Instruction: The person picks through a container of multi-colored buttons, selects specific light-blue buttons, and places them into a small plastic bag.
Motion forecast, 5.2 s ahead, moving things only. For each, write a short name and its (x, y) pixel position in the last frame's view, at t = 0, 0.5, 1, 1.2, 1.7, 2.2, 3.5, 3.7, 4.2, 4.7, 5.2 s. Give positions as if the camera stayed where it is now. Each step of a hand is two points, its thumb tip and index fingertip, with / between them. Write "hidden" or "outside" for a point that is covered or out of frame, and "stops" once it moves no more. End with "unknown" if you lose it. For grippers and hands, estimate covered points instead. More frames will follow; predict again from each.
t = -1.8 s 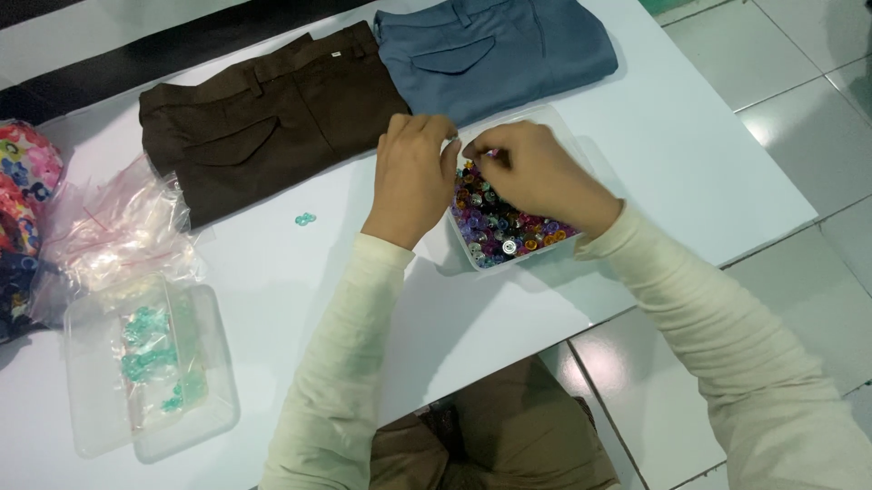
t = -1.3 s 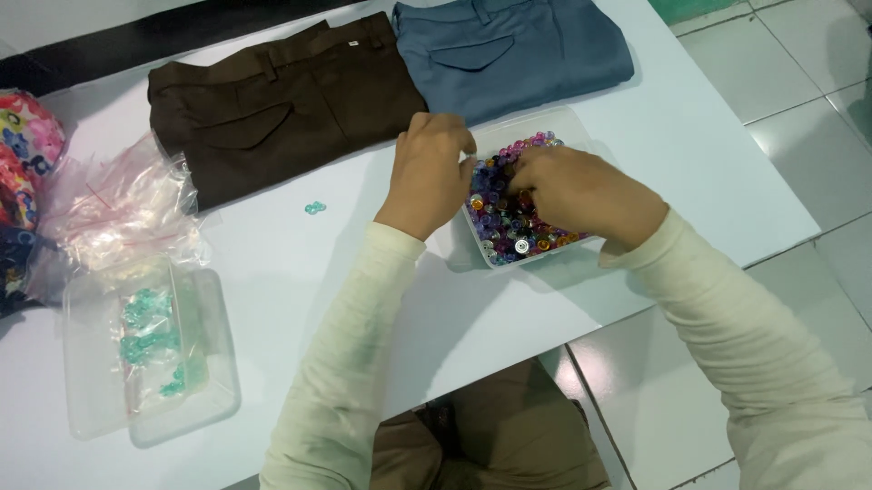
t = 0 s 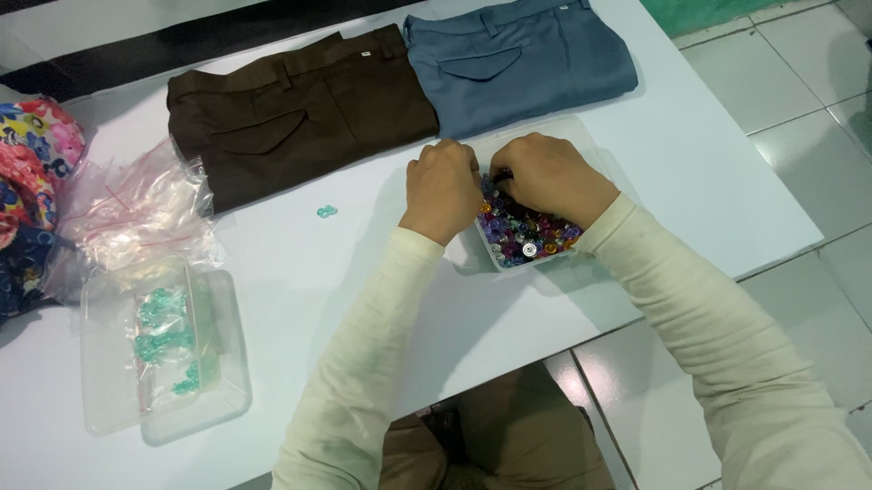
left hand: (466, 180)/(468, 173) (461, 181)/(467, 172) (461, 182)/(467, 176) (459, 183)/(465, 179) (459, 181)/(465, 177) (458, 181)/(465, 175) (461, 183)/(465, 179) (462, 158)/(462, 152) (499, 208)/(505, 209) (537, 201)/(545, 199) (509, 188)/(519, 181)
right hand: (515, 180)/(498, 174) (507, 181)/(502, 186) (516, 172)/(516, 181) (527, 168)/(512, 163) (515, 177)/(502, 177) (512, 171)/(506, 164) (509, 175)/(511, 186) (516, 170)/(513, 178) (559, 166)/(550, 157) (586, 179)/(571, 161) (555, 175)/(543, 166)

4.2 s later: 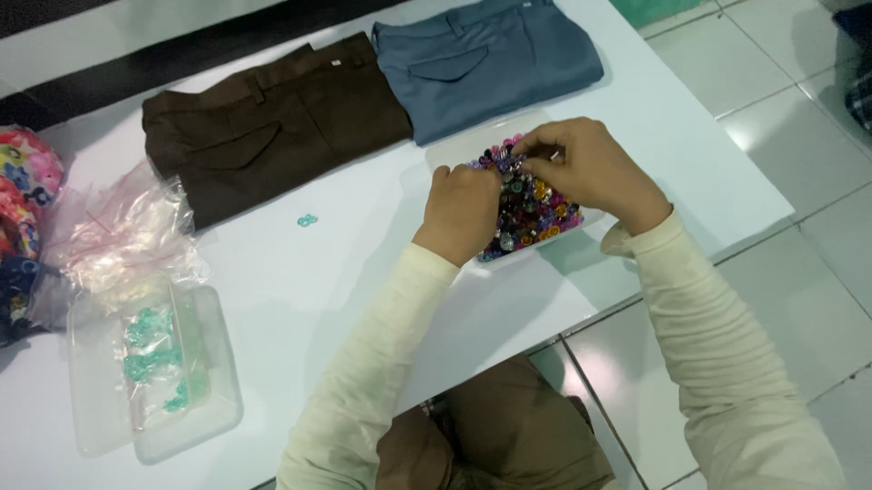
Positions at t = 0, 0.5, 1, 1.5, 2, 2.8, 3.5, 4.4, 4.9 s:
translucent light-blue button: hidden hidden hidden (331, 222) (292, 250) (298, 240) (302, 237) (311, 233) (311, 233)
translucent light-blue button: hidden hidden hidden (433, 246) (325, 237) (314, 225) (310, 229) (319, 226) (319, 226)
left hand: (476, 204)/(481, 205) (509, 194)/(517, 192) (482, 184)/(492, 176) (333, 227)/(335, 218) (300, 257)/(297, 246) (293, 249)/(293, 243) (296, 244)/(295, 240) (363, 253)/(374, 234) (535, 196)/(556, 183)
right hand: (526, 159)/(517, 150) (553, 169)/(538, 153) (524, 168)/(513, 160) (437, 254)/(426, 248) (326, 243)/(315, 234) (317, 230)/(312, 226) (316, 229)/(310, 226) (438, 312)/(424, 297) (627, 201)/(595, 199)

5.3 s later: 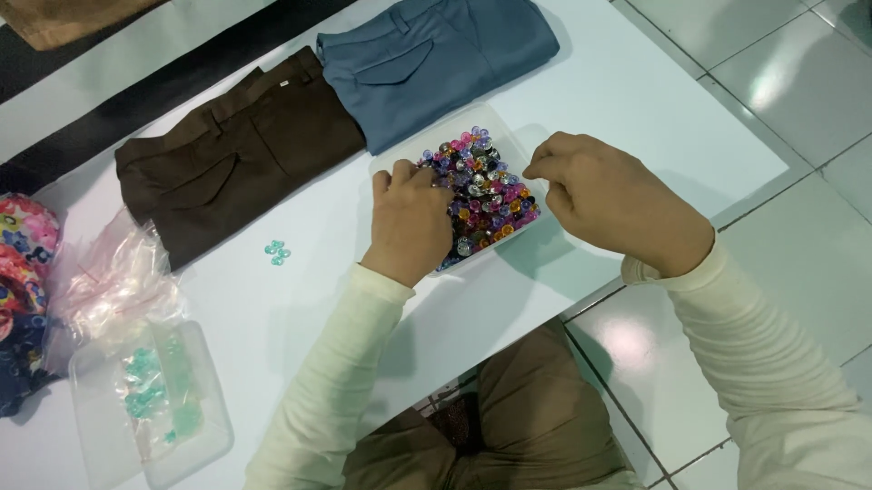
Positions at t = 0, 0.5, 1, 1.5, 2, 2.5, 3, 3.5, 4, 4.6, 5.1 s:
left hand: (435, 214)/(442, 208) (393, 226)/(414, 224) (388, 205)/(405, 199) (406, 204)/(423, 200) (406, 212)/(420, 207) (376, 180)/(384, 162) (371, 178)/(376, 154) (380, 180)/(384, 154) (398, 191)/(418, 197) (397, 191)/(413, 179) (387, 191)/(408, 179)
right hand: (553, 184)/(531, 181) (505, 192)/(493, 194) (463, 201)/(454, 200) (487, 189)/(472, 191) (484, 190)/(468, 192) (466, 198)/(460, 205) (427, 203)/(422, 199) (494, 192)/(468, 208) (502, 182)/(465, 182) (440, 171)/(428, 171) (437, 176)/(420, 200)

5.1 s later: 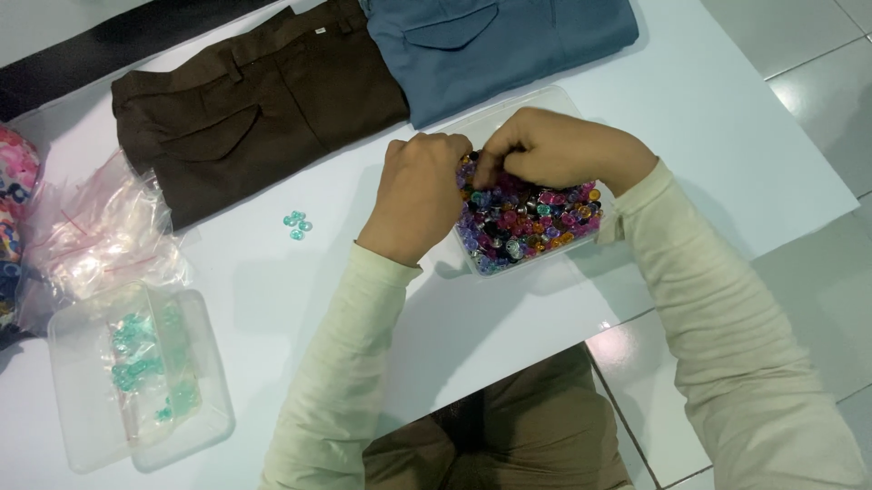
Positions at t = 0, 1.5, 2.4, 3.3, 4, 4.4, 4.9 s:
translucent light-blue button: hidden hidden hidden hidden (386, 194) (298, 248) (307, 238)
translucent light-blue button: hidden hidden hidden hidden (441, 235) (304, 252) (297, 251)
left hand: (440, 174)/(463, 164) (454, 179)/(462, 163) (509, 232)/(511, 217) (467, 195)/(477, 181) (366, 217)/(358, 218) (290, 270)/(278, 262) (290, 269)/(281, 258)
right hand: (506, 166)/(478, 189) (505, 150)/(495, 155) (580, 200)/(543, 201) (519, 217)/(510, 205) (444, 245)/(431, 236) (309, 262)/(298, 253) (302, 262)/(297, 247)

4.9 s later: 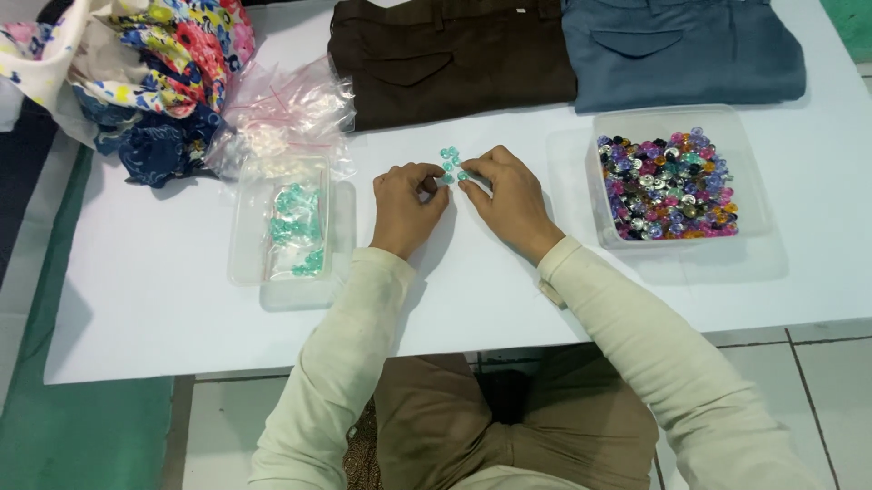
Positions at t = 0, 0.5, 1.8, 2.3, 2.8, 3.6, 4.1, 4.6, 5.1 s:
left hand: (445, 190)/(442, 179) (445, 183)/(444, 178) (444, 186)/(445, 186) (445, 184)/(442, 184) (455, 186)/(459, 172) (708, 152)/(726, 135) (646, 170)/(639, 174) (641, 161)/(639, 173) (655, 171)/(658, 178)
right hand: (466, 184)/(464, 171) (470, 184)/(468, 174) (482, 190)/(480, 182) (473, 185)/(471, 185) (494, 192)/(489, 183) (691, 231)/(703, 230) (699, 219)/(706, 219) (649, 212)/(664, 213) (764, 136)/(717, 136)

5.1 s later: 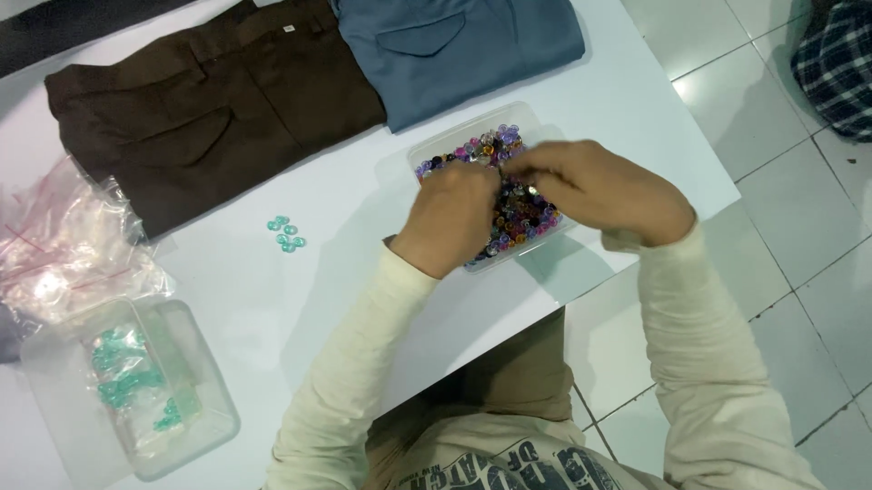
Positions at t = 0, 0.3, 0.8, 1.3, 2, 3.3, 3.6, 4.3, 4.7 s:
translucent light-blue button: hidden hidden hidden hidden (500, 219) hidden (359, 272) (281, 273) (284, 272)
translucent light-blue button: hidden hidden hidden hidden hidden (508, 187) (392, 287) (284, 272) (288, 266)
left hand: (475, 199)/(481, 202) (465, 219)/(471, 215) (477, 202)/(483, 206) (471, 211)/(479, 216) (498, 228)/(499, 218) (499, 217)/(498, 205) (362, 280)/(360, 264) (283, 278)/(281, 275) (286, 280)/(280, 271)
right hand: (543, 179)/(509, 173) (546, 241)/(537, 261) (526, 239)/(533, 254) (562, 220)/(540, 197) (519, 169)/(505, 156) (516, 190)/(506, 184) (401, 286)/(391, 280) (289, 273)/(283, 266) (297, 266)/(290, 260)

